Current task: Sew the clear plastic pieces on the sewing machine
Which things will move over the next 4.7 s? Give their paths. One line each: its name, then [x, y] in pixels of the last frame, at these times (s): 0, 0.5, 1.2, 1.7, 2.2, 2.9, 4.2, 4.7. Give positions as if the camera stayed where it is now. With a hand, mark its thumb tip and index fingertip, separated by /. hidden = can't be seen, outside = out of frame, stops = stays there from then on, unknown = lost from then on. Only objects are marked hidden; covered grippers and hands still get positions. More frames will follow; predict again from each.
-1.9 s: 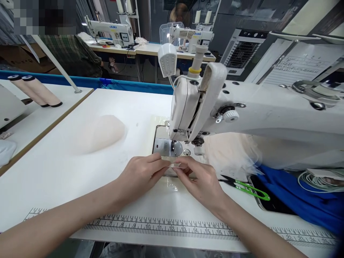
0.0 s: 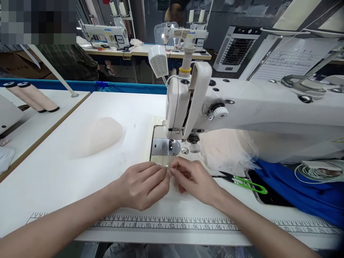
small clear plastic piece: [169, 170] [171, 172] [169, 171] [170, 171] [168, 168] [171, 171] [172, 161] [172, 160]
left hand: [167, 179]/[169, 179] [165, 169]/[164, 171] [160, 170]/[160, 175] [166, 168]/[168, 177] [163, 165]/[168, 163] [166, 169]/[164, 173] [169, 167]/[173, 158] [170, 167]/[172, 157]
right hand: [171, 169]/[173, 177] [226, 229]/[232, 239] [172, 176]/[169, 169] [171, 166]/[172, 170] [174, 166]/[170, 162] [176, 169]/[171, 173] [178, 158]/[174, 151] [178, 156]/[175, 149]

